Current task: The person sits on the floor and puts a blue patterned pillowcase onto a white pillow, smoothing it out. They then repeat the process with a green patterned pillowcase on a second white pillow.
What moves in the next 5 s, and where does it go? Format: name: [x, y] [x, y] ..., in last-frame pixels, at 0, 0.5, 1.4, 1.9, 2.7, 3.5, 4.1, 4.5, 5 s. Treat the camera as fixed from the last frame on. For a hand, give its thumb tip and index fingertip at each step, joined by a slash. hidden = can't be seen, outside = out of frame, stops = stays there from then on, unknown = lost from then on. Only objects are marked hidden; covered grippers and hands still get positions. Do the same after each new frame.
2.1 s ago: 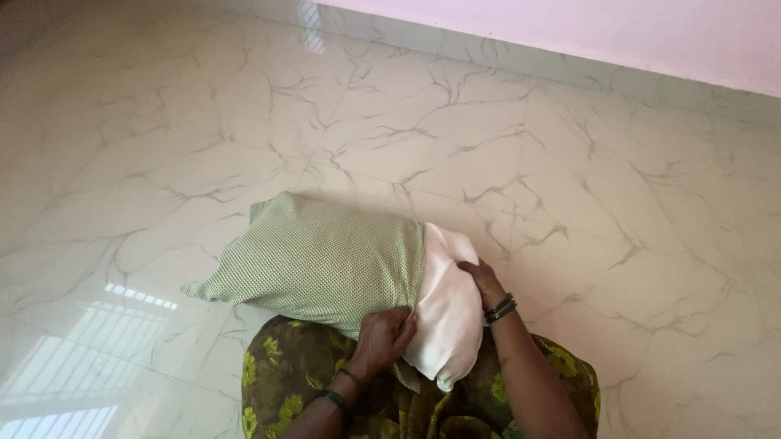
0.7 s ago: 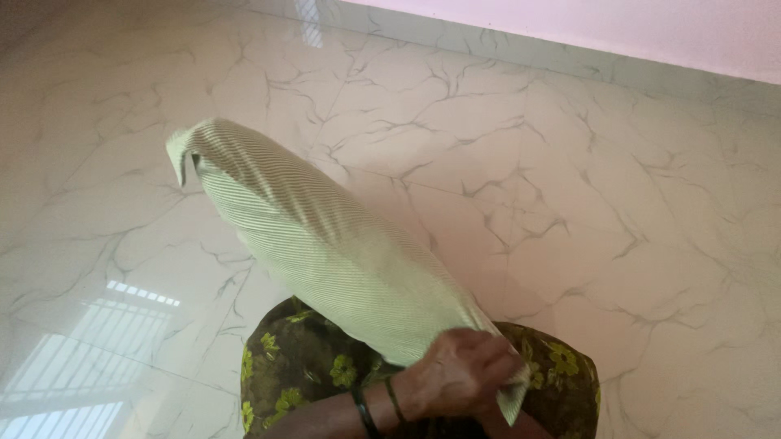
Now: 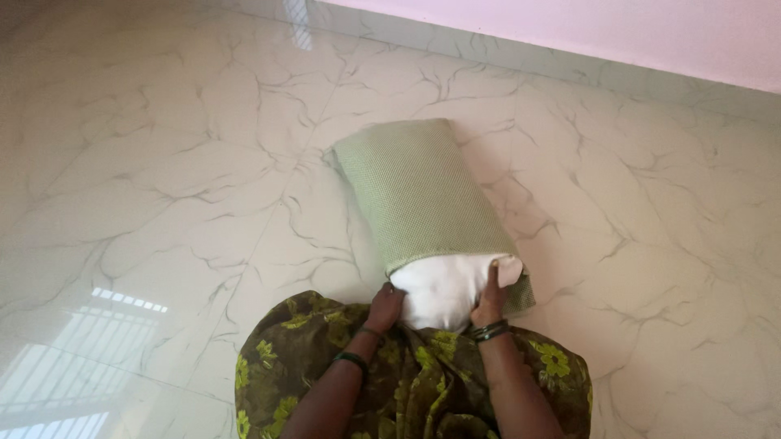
green patterned pillowcase: [421, 198] [419, 189] [410, 195] [406, 189] [383, 195] [369, 195] [366, 200] [391, 196] [403, 202]
white pillow: [445, 287] [438, 273] [432, 277] [425, 276] [451, 261] [396, 275] [322, 257] [391, 267] [426, 274]
left hand: [405, 289]/[394, 284] [393, 273]/[387, 275] [394, 276]/[365, 259] [396, 264]/[390, 277] [371, 286]/[364, 294] [410, 300]/[421, 255] [404, 243]/[394, 223] [426, 294]/[429, 270] [377, 298]/[367, 297]
right hand: [490, 261]/[483, 261] [440, 315]/[465, 309] [435, 291]/[442, 261] [427, 295]/[432, 257] [377, 273]/[377, 268] [443, 253]/[442, 271] [408, 291]/[420, 311] [482, 251]/[484, 273] [436, 283]/[441, 284]

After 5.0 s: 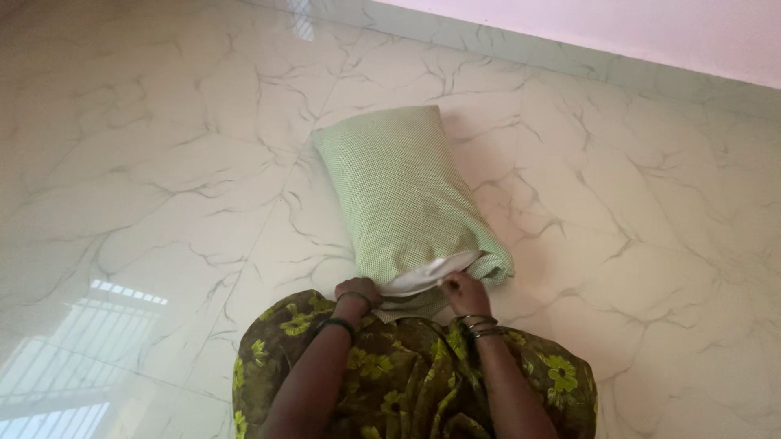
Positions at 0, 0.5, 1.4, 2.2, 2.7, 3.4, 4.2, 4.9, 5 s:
green patterned pillowcase: [406, 199] [407, 196] [379, 202] [378, 198] [381, 208] [388, 210] [392, 207] [403, 247] [412, 250]
white pillow: [430, 272] [460, 254] [428, 260] [441, 248] hidden hidden hidden hidden hidden
left hand: [379, 296]/[369, 295] [390, 303]/[384, 304] [370, 276]/[364, 278] [390, 281]/[383, 279] [447, 280]/[448, 273] [281, 222]/[269, 248] [292, 219]/[299, 228] [252, 201]/[239, 207] [302, 204]/[274, 182]
right hand: [439, 282]/[445, 282] [428, 296]/[413, 281] [459, 306]/[461, 293] [494, 252]/[498, 250] [493, 237]/[504, 219] [485, 284]/[492, 266] [485, 242]/[498, 255] [580, 231]/[591, 219] [564, 231]/[585, 221]

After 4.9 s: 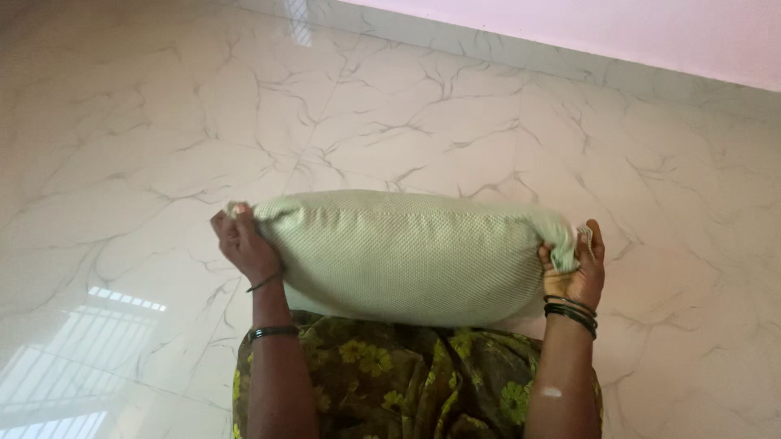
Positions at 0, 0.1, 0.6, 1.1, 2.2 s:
green patterned pillowcase: [403, 254] [412, 257] [416, 238] [415, 239] [420, 254]
left hand: [250, 210]/[237, 216] [301, 212]/[272, 190] [295, 236]/[281, 247] [278, 250]/[293, 266] [273, 228]/[268, 238]
right hand: [579, 235]/[590, 223] [563, 235]/[584, 225] [509, 262]/[532, 267] [538, 271]/[531, 281] [551, 250]/[566, 247]

